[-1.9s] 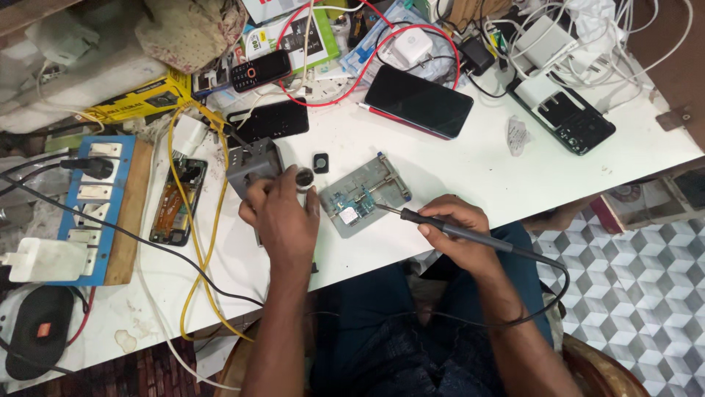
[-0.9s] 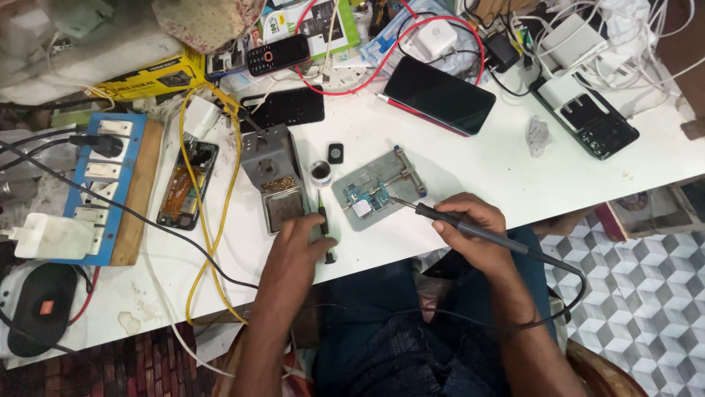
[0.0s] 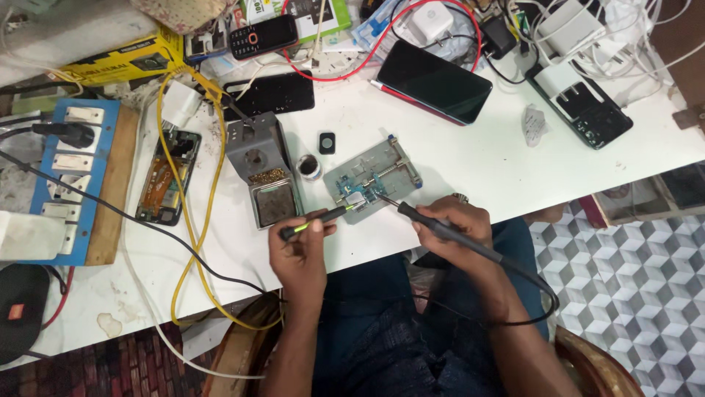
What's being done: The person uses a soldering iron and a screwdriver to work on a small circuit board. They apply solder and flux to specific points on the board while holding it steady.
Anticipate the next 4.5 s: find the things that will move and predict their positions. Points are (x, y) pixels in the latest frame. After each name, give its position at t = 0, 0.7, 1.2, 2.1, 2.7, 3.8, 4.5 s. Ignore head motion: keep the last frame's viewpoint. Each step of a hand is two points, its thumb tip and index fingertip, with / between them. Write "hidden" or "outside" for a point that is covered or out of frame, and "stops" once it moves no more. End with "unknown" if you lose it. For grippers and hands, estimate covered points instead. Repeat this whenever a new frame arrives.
gray soldering iron: (444, 230) (442, 248) stops
right hand: (415, 226)/(419, 212) (411, 240)/(410, 226) (411, 243)/(408, 227) (413, 243)/(409, 228) (413, 241)/(409, 228) (411, 235)/(414, 223) (410, 236)/(409, 222)

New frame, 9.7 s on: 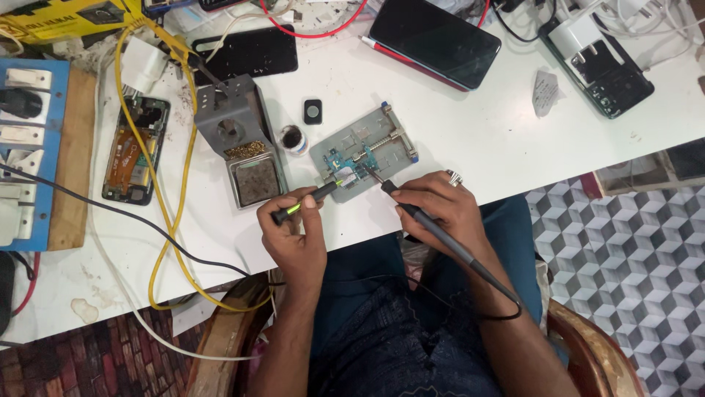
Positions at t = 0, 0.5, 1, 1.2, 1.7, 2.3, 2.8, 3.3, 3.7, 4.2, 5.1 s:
right hand: (398, 212)/(397, 198) (398, 212)/(397, 198) (400, 210)/(400, 197) (408, 204)/(412, 191) (404, 207)/(405, 196) (404, 210)/(402, 195) (405, 210)/(404, 196) (407, 210)/(405, 197) (407, 211)/(407, 199) (408, 212)/(407, 200) (405, 217)/(402, 205)

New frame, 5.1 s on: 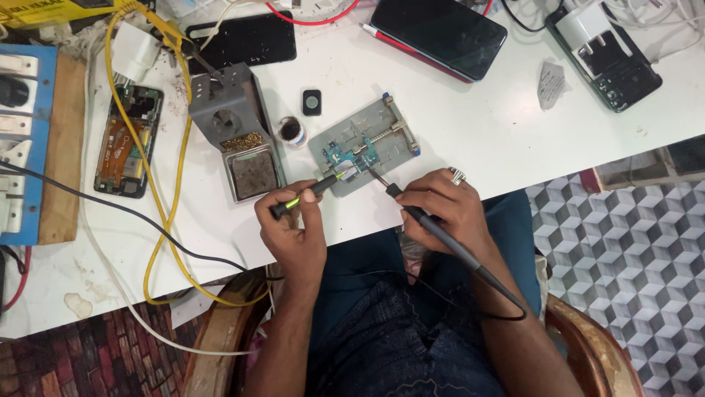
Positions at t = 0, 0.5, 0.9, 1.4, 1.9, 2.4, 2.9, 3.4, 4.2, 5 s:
gray soldering iron: (438, 233) (433, 233) (434, 232) (434, 231) (430, 228) (429, 227) (429, 227) (434, 227) (432, 217) (430, 218)
right hand: (406, 212)/(403, 200) (401, 211)/(397, 204) (402, 210)/(397, 202) (402, 210)/(397, 202) (398, 209)/(393, 199) (400, 209)/(393, 198) (397, 208)/(392, 197) (400, 207)/(398, 196) (402, 197)/(402, 181) (407, 203)/(392, 184)

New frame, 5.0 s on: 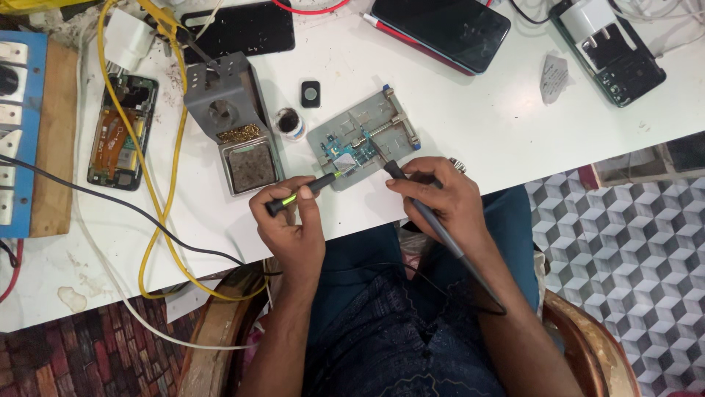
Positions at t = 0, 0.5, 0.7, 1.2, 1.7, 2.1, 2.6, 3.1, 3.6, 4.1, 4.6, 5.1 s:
gray soldering iron: (428, 215) (426, 217) (424, 216) (423, 215) (447, 207) (451, 207) (445, 207) (443, 209) (443, 206) (444, 205) (479, 197) (508, 219)
black and green screwdriver: (307, 190) (306, 189) (304, 190) (303, 189) (297, 191) (282, 213) (301, 204) (296, 190) (311, 215) stops
small white flux jar: (290, 122) (290, 122) (290, 122) (290, 122) (290, 122) (290, 122) (290, 122) (290, 122) (290, 122) (290, 122) (297, 139) (335, 166)
left hand: (307, 190)/(286, 189) (306, 190)/(286, 189) (306, 190)/(284, 190) (304, 191)/(284, 190) (294, 190)/(274, 189) (294, 222)/(285, 226) (319, 233)/(324, 210) (312, 242)/(321, 213) (288, 220)/(289, 190) (302, 139)/(256, 76) (311, 153)/(285, 119) (339, 187)/(334, 149)
right hand: (406, 200)/(391, 181) (408, 201)/(389, 190) (408, 201)/(388, 191) (404, 200)/(387, 191) (411, 186)/(413, 174) (412, 187)/(417, 172) (411, 188)/(412, 175) (409, 189)/(411, 175) (409, 189)/(412, 173) (410, 187)/(414, 170) (441, 176)/(447, 161) (474, 205)/(477, 191)

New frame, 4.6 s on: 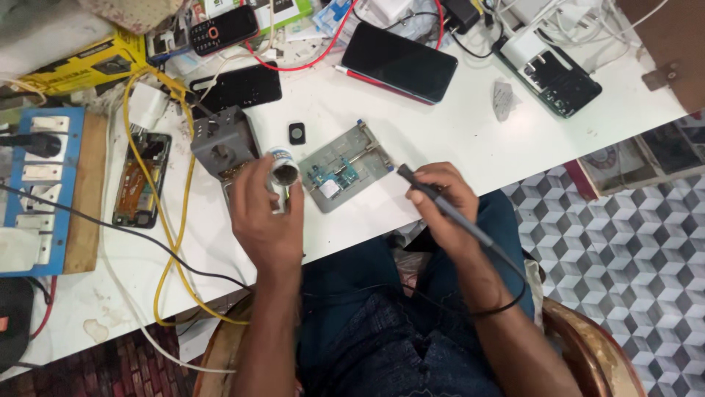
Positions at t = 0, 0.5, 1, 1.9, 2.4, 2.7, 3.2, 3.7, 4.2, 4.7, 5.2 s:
gray soldering iron: (446, 206) (464, 219) (475, 232) (452, 226) (452, 228) (449, 235) (439, 238) (462, 233) (471, 219) (467, 212) (457, 206)
small white flux jar: (283, 170) (311, 186) (326, 192) (335, 199) (333, 201) (335, 201) (343, 207) (333, 199) (278, 163) (281, 152) (272, 152)
left hand: (297, 181)/(272, 154) (318, 204)/(306, 172) (334, 209)/(312, 172) (341, 217)/(326, 180) (341, 217)/(323, 187) (340, 220)/(323, 186) (345, 222)/(334, 190) (339, 215)/(317, 176) (289, 173)/(262, 132) (280, 166)/(270, 134) (266, 246)/(288, 216)
right hand: (411, 191)/(415, 178) (433, 209)/(435, 197) (431, 220)/(432, 205) (396, 212)/(399, 201) (395, 216)/(398, 203) (392, 224)/(395, 208) (388, 227)/(389, 210) (409, 234)/(412, 217) (439, 218)/(441, 206) (447, 215)/(440, 197) (440, 205)/(430, 192)

